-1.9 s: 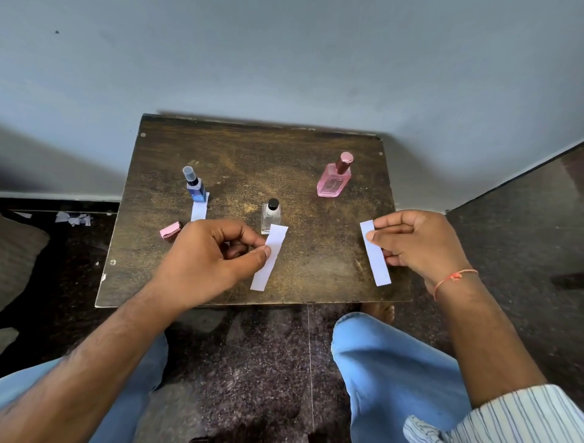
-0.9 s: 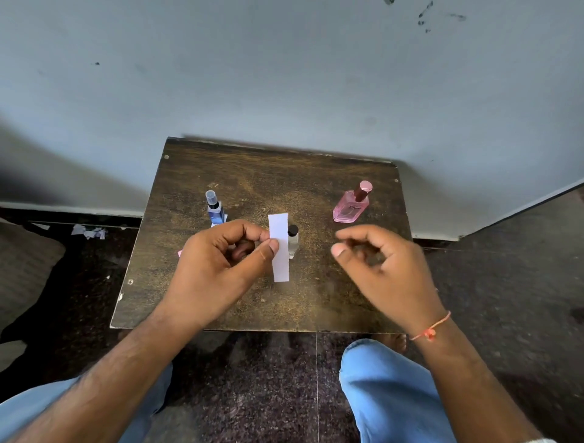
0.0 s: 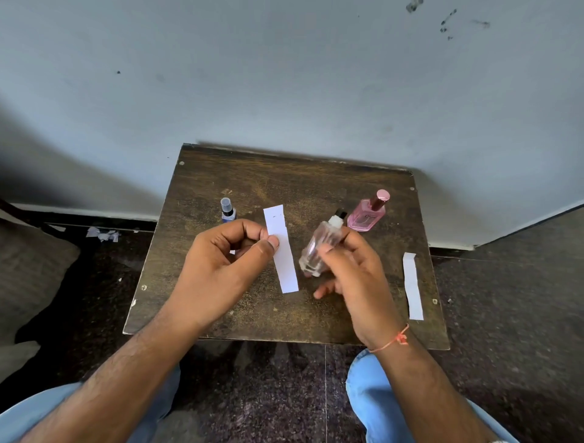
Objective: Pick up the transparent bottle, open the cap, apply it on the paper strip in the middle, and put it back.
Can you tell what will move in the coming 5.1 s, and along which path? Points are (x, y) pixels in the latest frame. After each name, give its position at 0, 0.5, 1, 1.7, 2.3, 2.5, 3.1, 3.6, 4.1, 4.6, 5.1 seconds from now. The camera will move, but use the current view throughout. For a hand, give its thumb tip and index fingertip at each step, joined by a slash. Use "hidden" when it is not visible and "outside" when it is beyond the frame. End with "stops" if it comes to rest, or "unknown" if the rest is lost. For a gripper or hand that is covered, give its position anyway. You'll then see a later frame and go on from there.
clear glass perfume bottle: (321, 247) (350, 261) (332, 263) (337, 269) (330, 274) (331, 272) (339, 271) (341, 272) (335, 268) (329, 264) (326, 242)
white paper strip: (282, 248) (286, 261) (291, 263) (292, 277) (287, 275) (286, 275) (287, 277) (285, 276) (287, 276) (286, 267) (294, 252)
left hand: (275, 239)/(276, 250) (281, 249)/(277, 265) (283, 256)/(281, 261) (288, 267)/(283, 270) (283, 265)/(280, 270) (284, 265)/(280, 269) (283, 268)/(280, 271) (282, 268)/(279, 271) (284, 267)/(281, 270) (278, 257)/(278, 256) (249, 258)/(248, 261)
right hand: (325, 249)/(315, 239) (346, 232)/(323, 262) (345, 222)/(305, 244) (317, 248)/(327, 278) (309, 252)/(319, 288) (311, 250)/(319, 287) (317, 245)/(327, 284) (315, 243)/(331, 286) (313, 242)/(329, 282) (297, 262)/(300, 269) (302, 244)/(308, 252)

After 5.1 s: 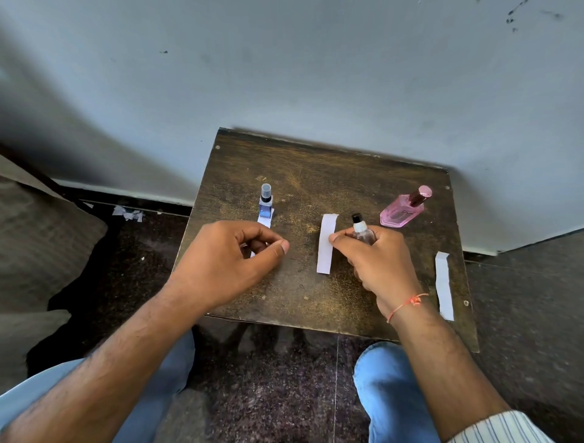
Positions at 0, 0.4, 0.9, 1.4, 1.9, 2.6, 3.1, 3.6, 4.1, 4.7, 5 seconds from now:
clear glass perfume bottle: (364, 235) (358, 234) (352, 237) (365, 244) (363, 257) (371, 261) (356, 266) (352, 222) (341, 211) (334, 214) (334, 215)
metallic pink bottle cap: (235, 243) (235, 243) (240, 242) (249, 241) (310, 250) (323, 248) (324, 256) (345, 199) (355, 192) (344, 200) (344, 200)
left hand: (285, 245)/(283, 248) (231, 226)/(235, 226) (238, 235)/(236, 229) (258, 248)/(254, 237) (312, 266)/(318, 243) (321, 261)/(328, 242) (323, 270)/(334, 249) (327, 273)/(326, 238) (337, 308)/(344, 261) (333, 306)/(341, 265) (332, 305)/(342, 266)
right hand: (334, 236)/(339, 244) (336, 241)/(344, 253) (335, 240)/(346, 249) (341, 244)/(353, 240) (344, 266)/(353, 248) (358, 269)/(363, 248) (340, 271)/(347, 248) (345, 229)/(354, 208) (340, 217)/(351, 197) (332, 221)/(341, 203) (332, 226)/(345, 200)

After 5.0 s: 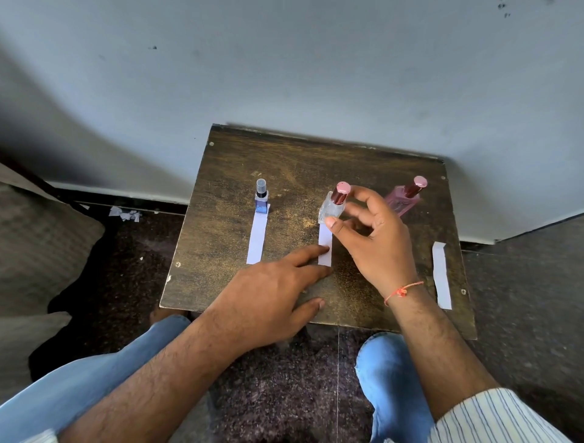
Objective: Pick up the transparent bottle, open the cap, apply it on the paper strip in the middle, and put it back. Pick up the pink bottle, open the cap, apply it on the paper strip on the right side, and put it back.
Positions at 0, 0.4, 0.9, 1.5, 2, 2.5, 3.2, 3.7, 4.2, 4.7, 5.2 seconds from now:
pink perfume bottle: (401, 199) (401, 199) (401, 199) (401, 199) (401, 199) (401, 199) (401, 199) (400, 202) (388, 232) (376, 263) (378, 267)
metallic pink bottle cap: (415, 186) (415, 186) (415, 186) (415, 186) (415, 186) (415, 186) (415, 186) (417, 186) (404, 208) (415, 237) (439, 226)
white paper strip: (441, 275) (441, 275) (441, 275) (471, 270) (429, 272) (379, 293) (365, 262) (360, 252) (382, 232) (402, 249) (401, 252)
left hand: (331, 298)/(340, 259) (336, 291)/(346, 260) (374, 289)/(381, 269) (394, 288)/(399, 270) (382, 277)/(386, 258) (363, 262)/(366, 268) (343, 291)/(339, 298) (340, 285)/(337, 290) (364, 274)/(366, 279) (383, 288)/(382, 287) (384, 289)/(375, 290)
right hand: (329, 219)/(342, 193) (343, 238)/(355, 202) (404, 246)/(417, 228) (459, 270)/(472, 252) (421, 278)/(423, 242) (373, 301)/(369, 252) (365, 243)/(371, 219) (399, 206)/(425, 173) (389, 231)/(395, 206) (397, 263)/(398, 234) (426, 236)/(424, 221)

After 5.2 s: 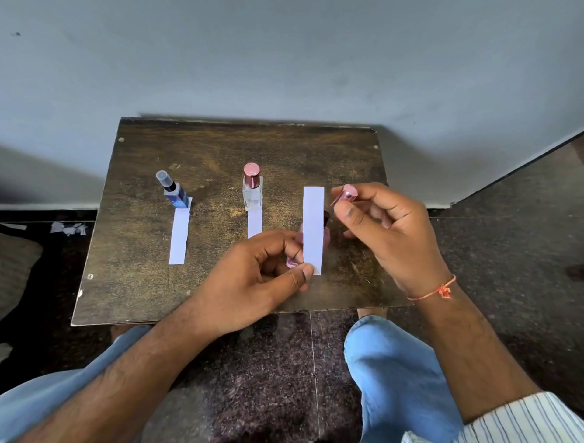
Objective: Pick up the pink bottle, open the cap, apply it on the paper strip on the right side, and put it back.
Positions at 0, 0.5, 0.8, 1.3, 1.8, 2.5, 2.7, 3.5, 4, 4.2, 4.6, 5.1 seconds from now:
pink perfume bottle: (302, 248) (292, 245) (287, 242) (304, 226) (344, 224) (343, 223) (340, 227) (331, 235) (329, 238) (331, 238) (346, 236) (346, 246)
metallic pink bottle cap: (345, 196) (369, 203) stops
white paper strip: (313, 229) (303, 225) (297, 219) (290, 212) (285, 218) (283, 237) (284, 236) (289, 242) (289, 242) (286, 244) (285, 247) (300, 251)
left hand: (306, 269)/(300, 272) (299, 266)/(294, 269) (292, 264)/(288, 264) (290, 258)/(292, 255) (283, 259)/(286, 260) (281, 276)/(267, 282) (280, 276)/(270, 282) (276, 282)/(267, 285) (274, 284)/(265, 287) (274, 284)/(265, 287) (277, 283)/(267, 286) (287, 291)/(279, 292)
right hand: (342, 209)/(339, 194) (363, 212)/(368, 195) (366, 218)/(372, 197) (308, 239)/(308, 209) (346, 204)/(316, 200) (359, 175)/(329, 208) (350, 171)/(314, 207) (319, 199)/(316, 242) (317, 201)/(316, 244) (319, 201)/(318, 244) (308, 200)/(315, 234) (310, 227)/(313, 224)

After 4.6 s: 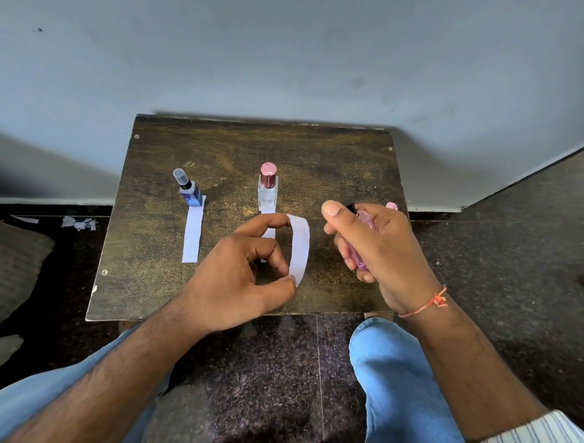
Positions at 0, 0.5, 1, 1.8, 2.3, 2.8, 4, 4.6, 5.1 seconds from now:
pink perfume bottle: (363, 239) (364, 249) (410, 243) (397, 265) (389, 263) (400, 255) (321, 233) (309, 241) (305, 239)
metallic pink bottle cap: (391, 206) (391, 206) (391, 206) (391, 206) (391, 206) (391, 206) (389, 208) (348, 209) (337, 212)
white paper strip: (300, 248) (316, 253) (350, 226) (352, 216) (346, 222) (350, 231) stops
left hand: (291, 284)/(282, 288) (301, 292)/(294, 294) (312, 243)/(308, 247) (337, 241)/(320, 190) (337, 263)/(359, 222) (337, 259)/(358, 224) (330, 247)/(330, 226) (323, 250)/(323, 233) (324, 250)/(326, 227)
right hand: (326, 201)/(331, 236) (326, 229)/(331, 226) (377, 220)/(384, 226) (359, 244)/(359, 247) (351, 242)/(351, 251) (361, 230)/(372, 251) (381, 215)/(387, 195) (352, 215)/(355, 195) (328, 235)/(341, 188)

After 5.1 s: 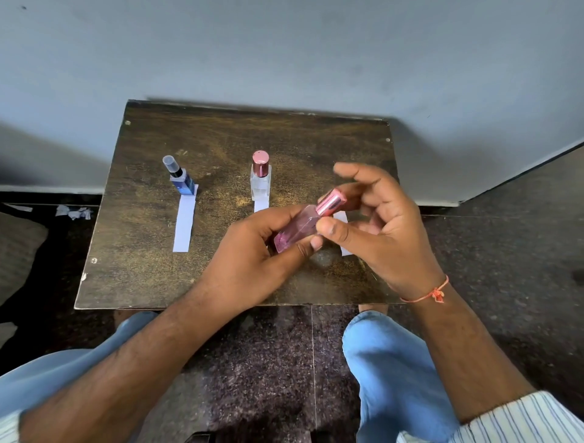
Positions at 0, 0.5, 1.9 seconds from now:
pink perfume bottle: (297, 229) (330, 201) (350, 183)
metallic pink bottle cap: (330, 202) (360, 174) (365, 165)
left hand: (317, 240)/(319, 217) (317, 244)/(312, 201) (353, 277)/(359, 225)
right hand: (321, 225)/(335, 178) (346, 208)/(353, 176) (357, 188)/(363, 160)

